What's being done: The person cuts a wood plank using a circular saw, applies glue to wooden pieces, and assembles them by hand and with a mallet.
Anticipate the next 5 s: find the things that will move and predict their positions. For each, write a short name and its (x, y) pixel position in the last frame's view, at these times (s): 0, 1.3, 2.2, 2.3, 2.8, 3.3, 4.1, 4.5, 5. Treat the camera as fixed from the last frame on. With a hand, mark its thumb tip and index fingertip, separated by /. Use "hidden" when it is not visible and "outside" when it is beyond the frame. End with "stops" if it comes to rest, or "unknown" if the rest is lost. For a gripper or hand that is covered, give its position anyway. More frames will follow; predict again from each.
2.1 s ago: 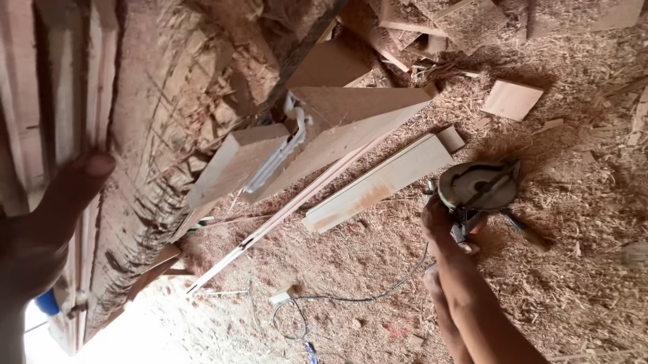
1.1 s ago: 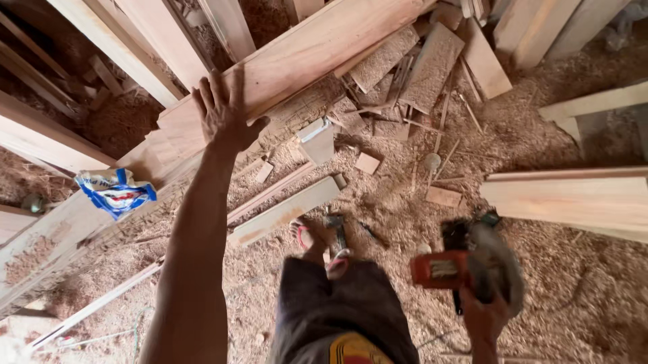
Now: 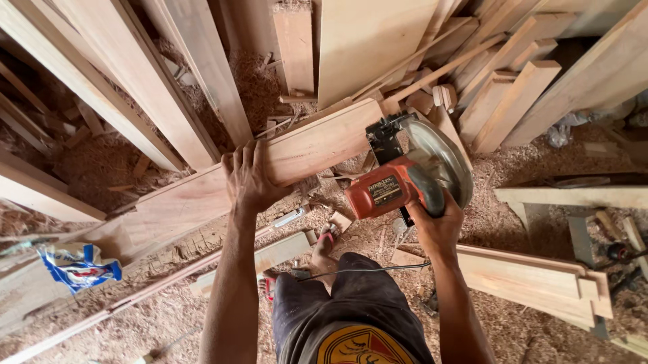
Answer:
red circular saw: (413, 172) (407, 160) (393, 140) (403, 165) (463, 222) (452, 202) (410, 202) (406, 212) (409, 198)
short wooden plank with tenon ends: (268, 170) (257, 179) (257, 182) (260, 175) (284, 176) (296, 150) (296, 150) (300, 138) (325, 121)
left hand: (295, 189)/(263, 136) (294, 197)/(263, 144) (298, 196)/(271, 148) (290, 194)/(266, 145) (322, 192)/(295, 144) (431, 238)/(467, 204) (359, 218)/(366, 215) (251, 181)/(247, 163) (250, 150)/(237, 118)
right hand: (410, 198)/(418, 185) (405, 188)/(408, 176) (395, 163)/(399, 152) (402, 191)/(412, 177) (431, 254)/(438, 226) (421, 262)/(413, 244) (374, 244)/(370, 225) (374, 212)/(376, 225) (378, 216)/(375, 206)

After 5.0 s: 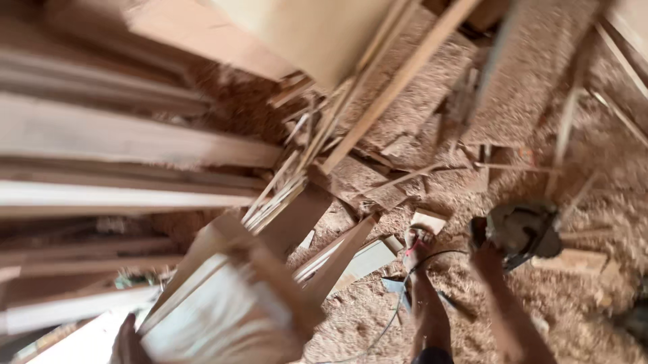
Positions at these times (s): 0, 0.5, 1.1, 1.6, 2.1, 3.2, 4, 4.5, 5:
red circular saw: (518, 233) (426, 246) stops
short wooden plank with tenon ends: (228, 308) (257, 359) (524, 358) outside outside outside (250, 345) (227, 344) (191, 353)
left hand: (193, 306)/(156, 290) (304, 334)/(243, 264) (549, 341)/(542, 275) outside/(399, 353) outside/(386, 354) (239, 345)/(275, 343) (263, 338)/(279, 337) (242, 344)/(253, 332) (211, 338)/(226, 335)
right hand: (472, 248)/(467, 230) (478, 328)/(474, 308) outside outside outside outside/(272, 351) outside outside outside

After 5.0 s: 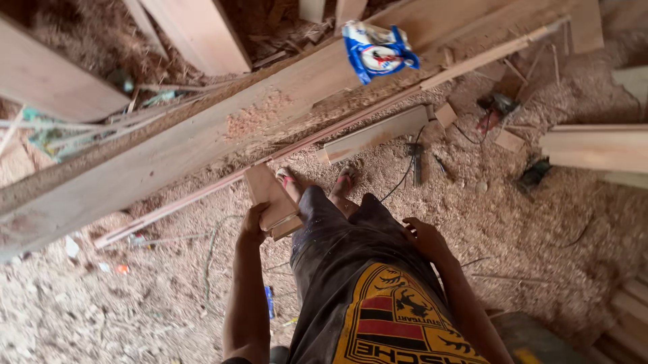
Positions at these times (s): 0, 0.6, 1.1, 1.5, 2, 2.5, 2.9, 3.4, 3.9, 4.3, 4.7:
short wooden plank with tenon ends: (272, 200) (300, 204) (302, 199) (310, 201) (316, 201) (314, 210) (309, 209) (308, 190) (275, 184) (252, 187) (246, 195)
left hand: (267, 200)/(276, 201) (267, 203)/(278, 202) (258, 198)/(269, 196) (256, 200)/(267, 201) (257, 201)/(269, 201) (254, 205)/(266, 205) (249, 206)/(259, 206) (255, 196)/(265, 196) (260, 199)/(267, 195) (253, 209)/(257, 202) (248, 220)/(253, 214)
right hand: (403, 231)/(405, 221) (376, 208)/(378, 196) (387, 216)/(389, 207) (386, 222)/(389, 213) (389, 222)/(392, 213) (389, 224)/(390, 216) (384, 224)/(385, 217) (381, 231)/(384, 224) (383, 252)/(387, 245) (384, 250)/(388, 242) (383, 246)/(387, 239)

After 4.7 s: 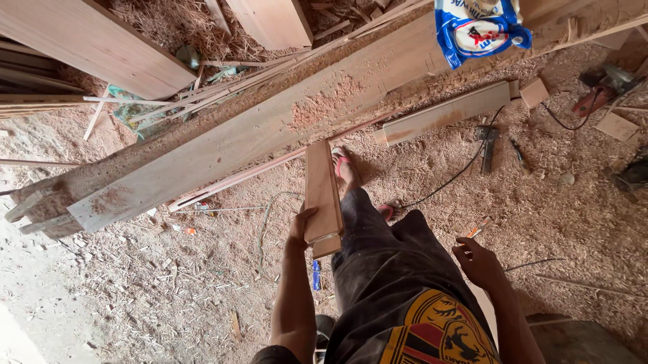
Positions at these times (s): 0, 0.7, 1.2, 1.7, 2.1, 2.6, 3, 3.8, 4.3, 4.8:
short wooden plank with tenon ends: (322, 197) (309, 196) (311, 144) (302, 141) (349, 60) stops
grooved wooden door panel: (484, 311) (484, 311) (484, 311) (484, 311) (484, 311) (484, 311) (484, 311) (440, 264) (460, 267) (495, 263)
left hand: (315, 209)/(319, 201) (299, 209)/(305, 203) (287, 143)/(298, 144) (273, 149)/(287, 151) (288, 152)/(288, 153) (397, 154)/(389, 166) (355, 184)/(344, 183) (334, 166)/(330, 158) (355, 189)/(351, 180) (415, 192)/(409, 190)
right hand: (454, 250)/(458, 241) (456, 255)/(461, 246) (461, 238)/(466, 231) (460, 244)/(464, 236) (439, 227)/(442, 220) (437, 244)/(428, 245) (433, 262)/(431, 260) (427, 280)/(423, 295) (455, 257)/(468, 259) (469, 294)/(479, 293)

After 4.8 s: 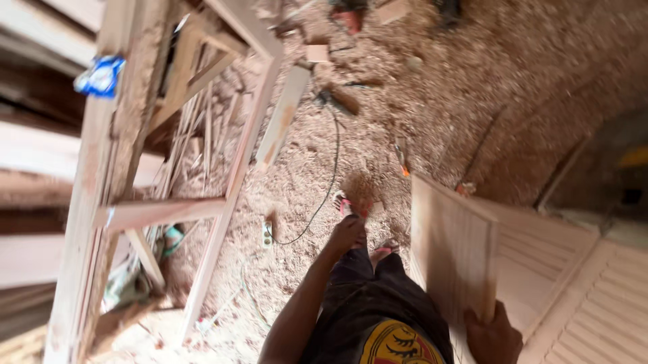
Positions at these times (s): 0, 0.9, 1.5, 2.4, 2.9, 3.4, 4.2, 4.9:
short wooden plank with tenon ends: (162, 212) (162, 212) (162, 212) (162, 212) (162, 212) (162, 212) (205, 195) (204, 198)
grooved wooden door panel: (454, 258) (297, 204) (296, 136) (317, 86) (301, 84) (271, 63) (289, 95) (266, 103)
left hand: (358, 220)/(361, 221) (298, 243)/(312, 242) (313, 217)/(320, 214) (330, 175)/(340, 177) (355, 115)/(359, 117) (263, 179)/(265, 171) (239, 190)/(211, 198) (238, 191)/(211, 193)
right hand: (464, 308)/(484, 303) (402, 228)/(373, 210) (386, 121)/(373, 117) (471, 23)/(441, 15) (388, 108)/(371, 108) (368, 68)/(358, 70) (331, 56)/(313, 47) (306, 71)/(291, 71)

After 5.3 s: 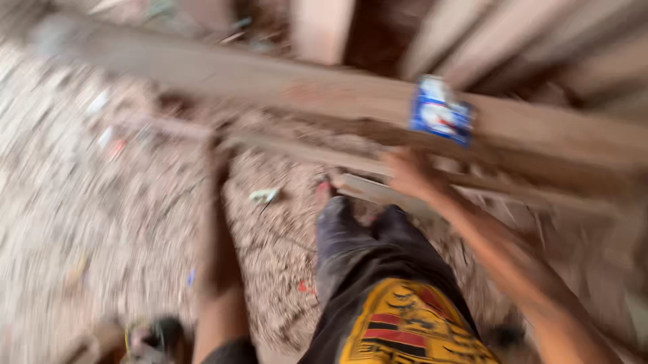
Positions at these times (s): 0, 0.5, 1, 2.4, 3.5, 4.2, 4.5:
short wooden plank with tenon ends: (225, 142) (193, 129) (202, 138) (196, 143) hidden (237, 152) (237, 152)
grooved wooden door panel: (395, 167) (374, 152) (372, 150) (367, 159) (371, 164) (379, 178) (377, 181)
left hand: (234, 144)/(232, 128) (185, 141)/(193, 129) (191, 143)/(199, 141) (197, 144)/(197, 142) (234, 176)/(220, 151) (227, 156)/(220, 149) (228, 156)/(225, 153)
right hand: (393, 175)/(386, 160) (337, 150)/(343, 153) (340, 149)/(343, 146) (343, 158)/(344, 156) (333, 174)/(339, 157) (367, 180)/(365, 172) (364, 184)/(362, 173)

